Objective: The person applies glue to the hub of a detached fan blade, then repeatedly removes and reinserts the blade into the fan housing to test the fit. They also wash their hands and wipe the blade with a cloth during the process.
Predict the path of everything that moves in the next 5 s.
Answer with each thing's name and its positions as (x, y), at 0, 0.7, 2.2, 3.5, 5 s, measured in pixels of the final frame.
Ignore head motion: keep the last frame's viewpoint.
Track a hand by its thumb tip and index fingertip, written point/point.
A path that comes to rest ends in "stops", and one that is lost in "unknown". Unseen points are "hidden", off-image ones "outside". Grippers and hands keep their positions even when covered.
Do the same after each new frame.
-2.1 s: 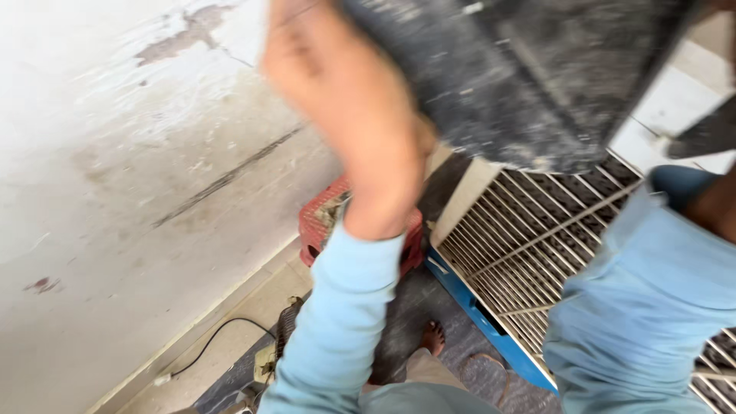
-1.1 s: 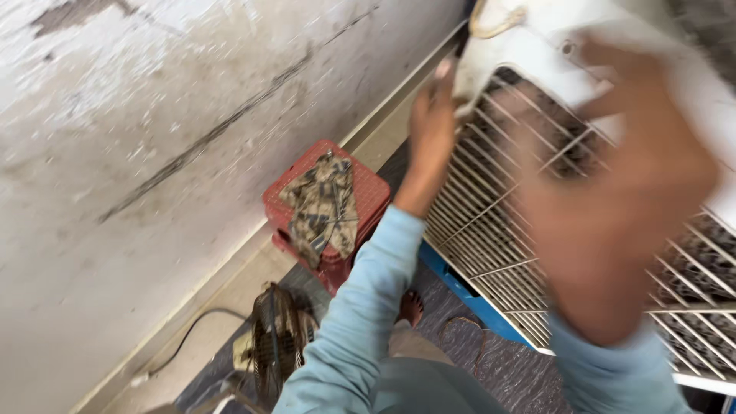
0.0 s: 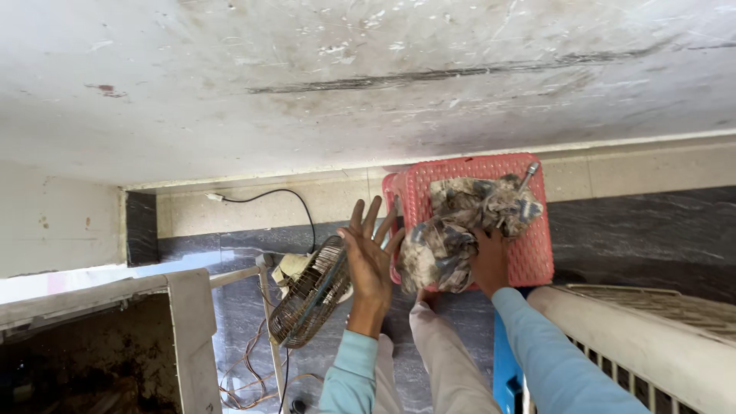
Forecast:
dirty patterned cloth: (462, 228) (464, 226) (428, 189) (378, 232) (339, 282)
left hand: (339, 229)/(361, 199) (395, 248)/(402, 237) (316, 216)/(339, 142) (271, 233)/(321, 174) (181, 234)/(242, 176)
right hand: (470, 245)/(469, 223) (456, 238)/(463, 235) (391, 266)/(390, 240) (380, 194)/(374, 166) (290, 284)/(322, 271)

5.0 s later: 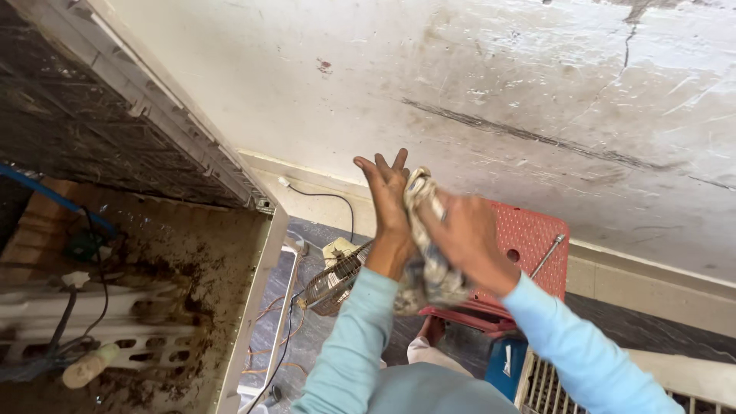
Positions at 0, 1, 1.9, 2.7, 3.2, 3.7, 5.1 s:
dirty patterned cloth: (427, 244) (420, 244) (391, 212) (367, 157) (378, 227) (375, 173) (308, 254)
left hand: (354, 163)/(378, 154) (375, 175)/(415, 165) (361, 181)/(393, 164) (338, 161)/(358, 139) (331, 175)/(354, 155) (288, 183)/(355, 150) (107, 355)/(159, 280)
right hand: (419, 215)/(431, 222) (400, 188)/(409, 197) (393, 239)/(404, 219) (348, 247)/(333, 191) (363, 165)/(357, 126) (401, 166)/(394, 155) (354, 261)/(340, 251)

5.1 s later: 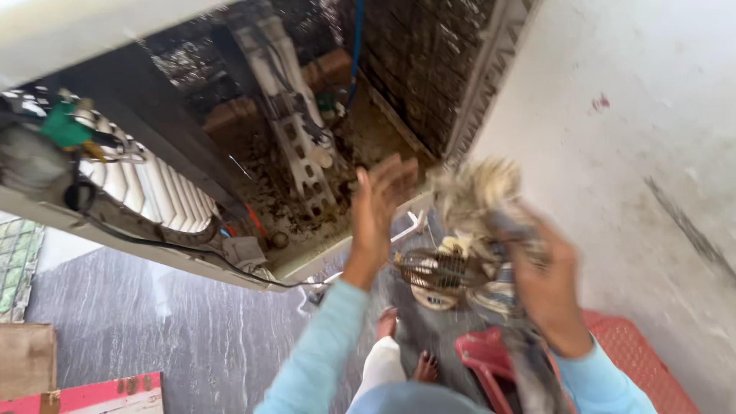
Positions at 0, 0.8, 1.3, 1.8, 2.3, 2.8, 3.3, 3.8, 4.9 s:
dirty patterned cloth: (489, 230) (140, 318) (47, 228) outside outside hidden hidden hidden hidden
left hand: (355, 172)/(399, 159) (59, 316)/(102, 296) (34, 224)/(56, 226) outside outside outside outside outside outside
right hand: (514, 267)/(510, 251) (170, 307)/(162, 286) (11, 192)/(20, 191) outside outside outside outside outside outside

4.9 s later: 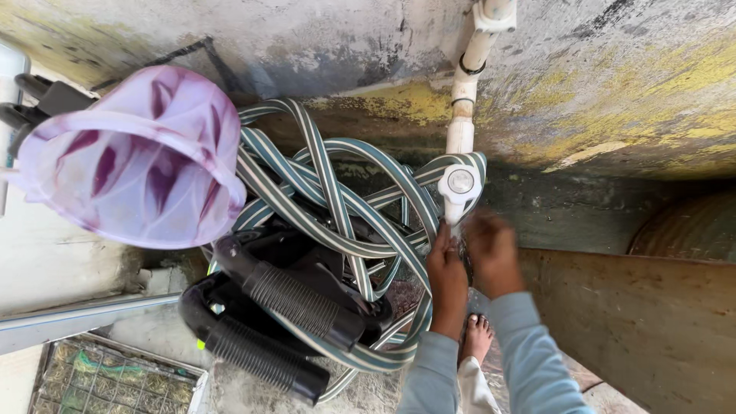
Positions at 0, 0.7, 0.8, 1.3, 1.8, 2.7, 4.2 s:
white plastic tap knob: (460, 182) (460, 182) (460, 182) (460, 182) (460, 182) (460, 182) (463, 167)
left hand: (457, 246)/(444, 221) (434, 215)/(429, 197) (432, 210)/(429, 193) (422, 200)/(439, 190) (410, 209)/(429, 197) (387, 221)/(442, 194) (476, 178)/(468, 163)
right hand: (484, 213)/(481, 208) (444, 224)/(438, 208) (443, 223)/(437, 212) (440, 200)/(435, 194) (441, 205)/(473, 199) (465, 217)/(466, 210) (514, 242)/(469, 229)

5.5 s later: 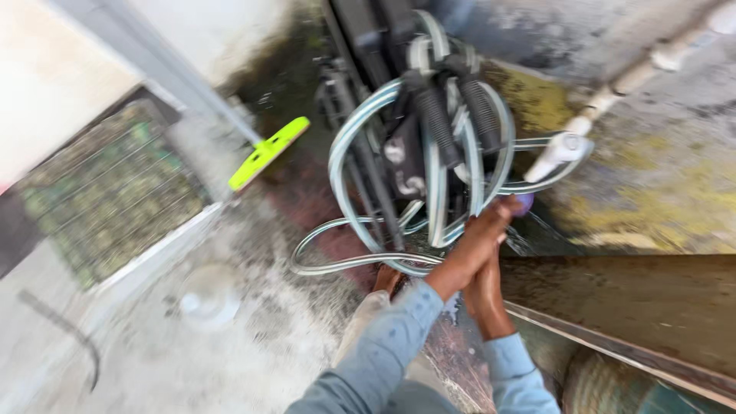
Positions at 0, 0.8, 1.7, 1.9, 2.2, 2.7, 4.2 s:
left hand: (498, 211)/(511, 207) (234, 225)/(265, 197) (112, 236)/(172, 191) (215, 267)/(280, 259) (374, 276)/(382, 266) (421, 329)/(400, 295) outside/(92, 378)
right hand: (489, 244)/(469, 228) (281, 262)/(285, 233) (180, 250)/(205, 211) (208, 246)/(226, 203) (346, 304)/(368, 277) (415, 342)/(424, 322) (80, 388)/(111, 369)

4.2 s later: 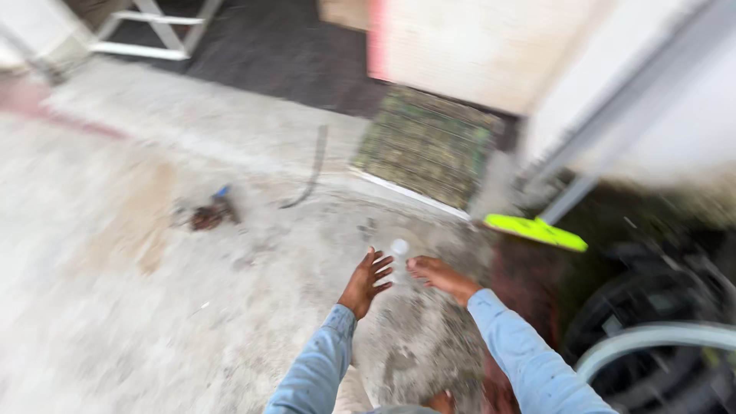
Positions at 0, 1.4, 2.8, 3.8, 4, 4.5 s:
left hand: (372, 244)/(386, 248) outside/(196, 15) outside outside outside outside
right hand: (409, 257)/(404, 258) outside/(207, 5) outside outside outside outside

